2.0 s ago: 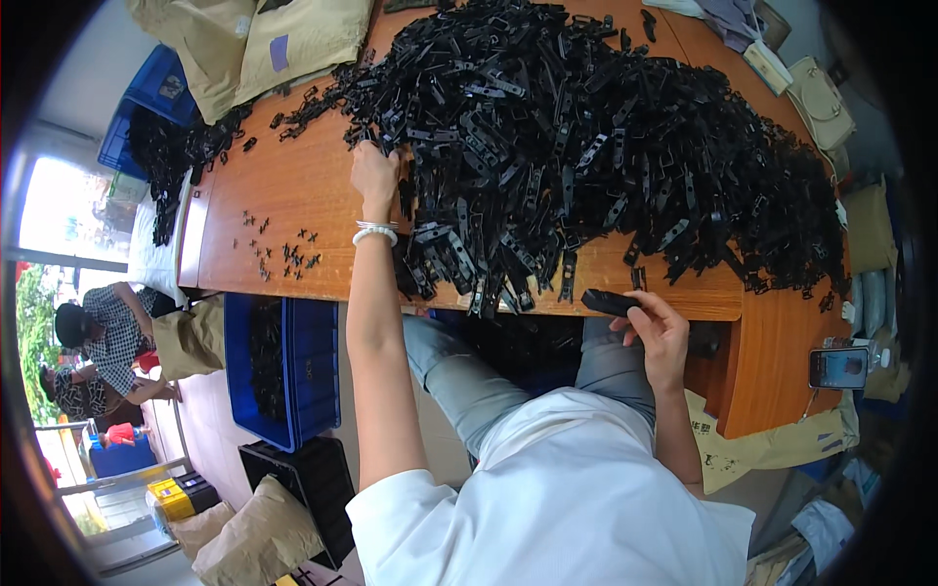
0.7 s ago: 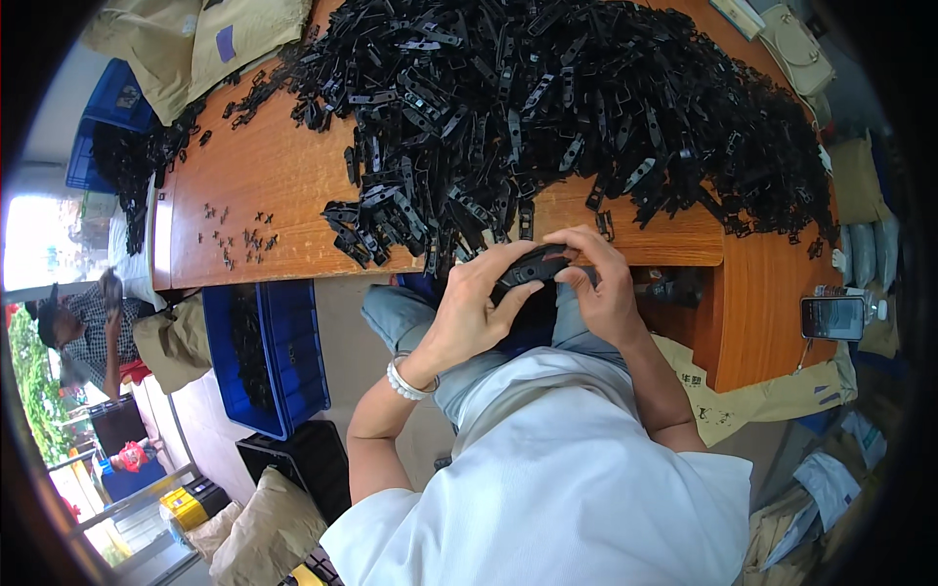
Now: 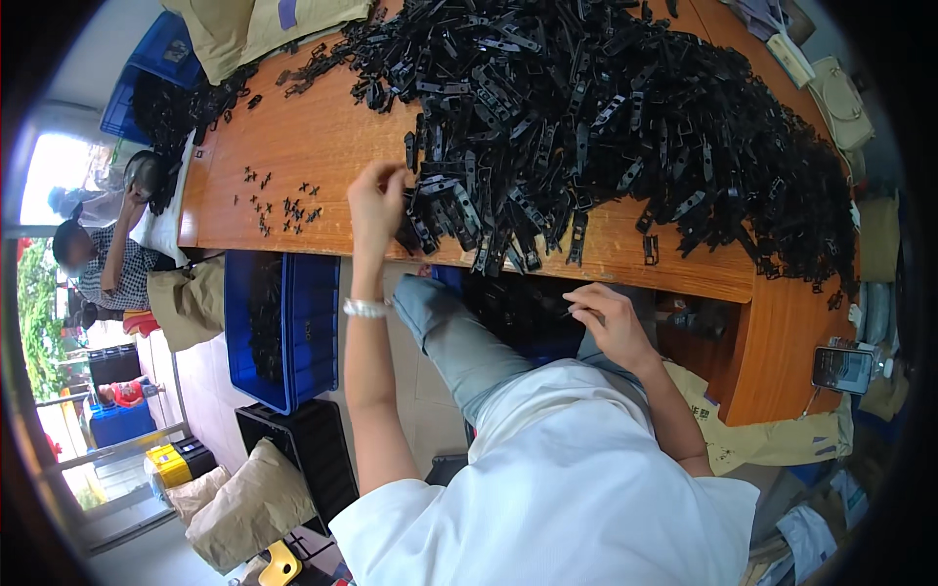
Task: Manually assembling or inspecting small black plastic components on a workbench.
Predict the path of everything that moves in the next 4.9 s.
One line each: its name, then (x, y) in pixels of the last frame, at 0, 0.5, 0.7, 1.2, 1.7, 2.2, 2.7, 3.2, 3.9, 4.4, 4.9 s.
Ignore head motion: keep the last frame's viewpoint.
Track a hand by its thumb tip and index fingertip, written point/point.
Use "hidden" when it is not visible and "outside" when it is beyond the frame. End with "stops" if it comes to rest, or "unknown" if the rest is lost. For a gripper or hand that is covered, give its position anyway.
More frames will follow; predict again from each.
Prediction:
black plastic latch body: (651, 249) (651, 249) (651, 249) (651, 249) (652, 261) (618, 277) (688, 267) (655, 264) (688, 266) (667, 266) (664, 262)
black plastic loop: hidden hidden (397, 136) (455, 170) (542, 232) (598, 273) hidden hidden hidden hidden hidden
left hand: (405, 169)/(405, 166) (387, 118)/(387, 101) (399, 140)/(393, 124) (383, 146)/(372, 155) (531, 243)/(532, 199) (606, 297)/(614, 263) (635, 235)/(624, 227) (626, 247)/(626, 277) (683, 217)/(679, 217) (661, 199)/(661, 195) (630, 203)/(627, 207)
right hand: (579, 316)/(570, 300) (604, 328)/(601, 316) (598, 327)/(594, 316) (612, 313)/(609, 301) (644, 272)/(653, 262) (619, 304)/(621, 289) (690, 281)/(687, 274) (661, 274)/(659, 273) (697, 279)/(689, 271) (669, 275)/(672, 266) (669, 272)/(671, 265)

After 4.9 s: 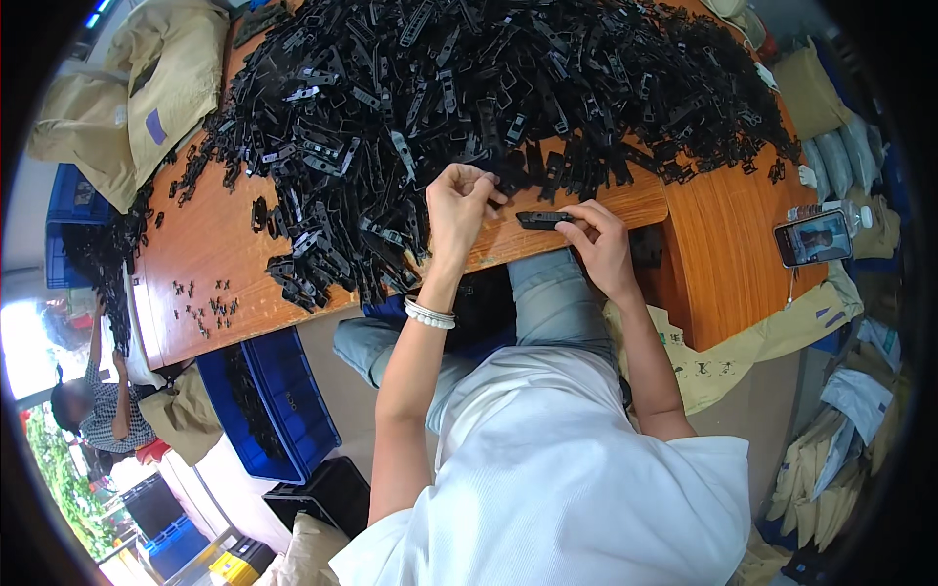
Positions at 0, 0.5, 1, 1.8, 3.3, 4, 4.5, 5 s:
black plastic latch body: (544, 220) (542, 223) (527, 255) (488, 280) hidden hidden hidden hidden
black plastic cover strip: hidden (458, 152) (511, 242) (476, 276) hidden hidden hidden hidden
black plastic loop: (259, 214) (259, 214) (259, 214) (259, 214) (257, 210) (475, 254) (484, 285) hidden
black plastic latch body: hidden hidden hidden hidden (673, 175) (508, 244) (491, 280) (536, 256)
left hand: (491, 175)/(490, 180) (460, 167)/(454, 145) (481, 277)/(498, 224) (478, 292)/(477, 260) (269, 202)/(268, 219) (474, 272)/(469, 221) (464, 263)/(502, 257) (479, 228)/(489, 230)
right hand: (563, 225)/(564, 216) (562, 227)/(562, 218) (551, 253)/(545, 236) (511, 276)/(502, 261) (682, 182)/(680, 163) (526, 253)/(528, 234) (514, 288)/(502, 281) (549, 274)/(541, 259)

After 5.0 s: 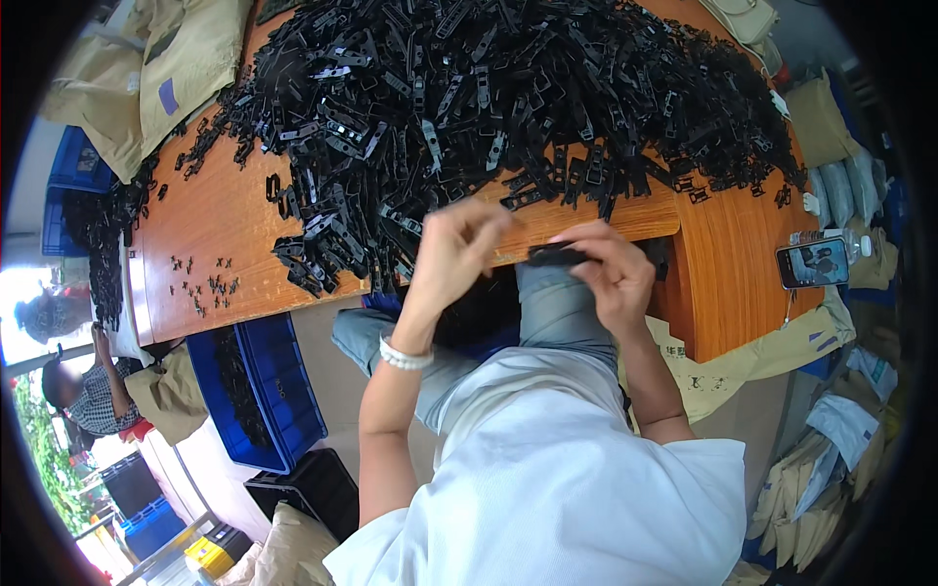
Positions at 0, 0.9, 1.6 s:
black plastic latch body: (557, 256) (511, 213) (538, 221)
left hand: (500, 225)/(508, 228) (471, 197)/(481, 210) (558, 223)/(550, 235)
right hand: (569, 274)/(562, 259) (530, 218)/(530, 213) (560, 236)/(555, 219)

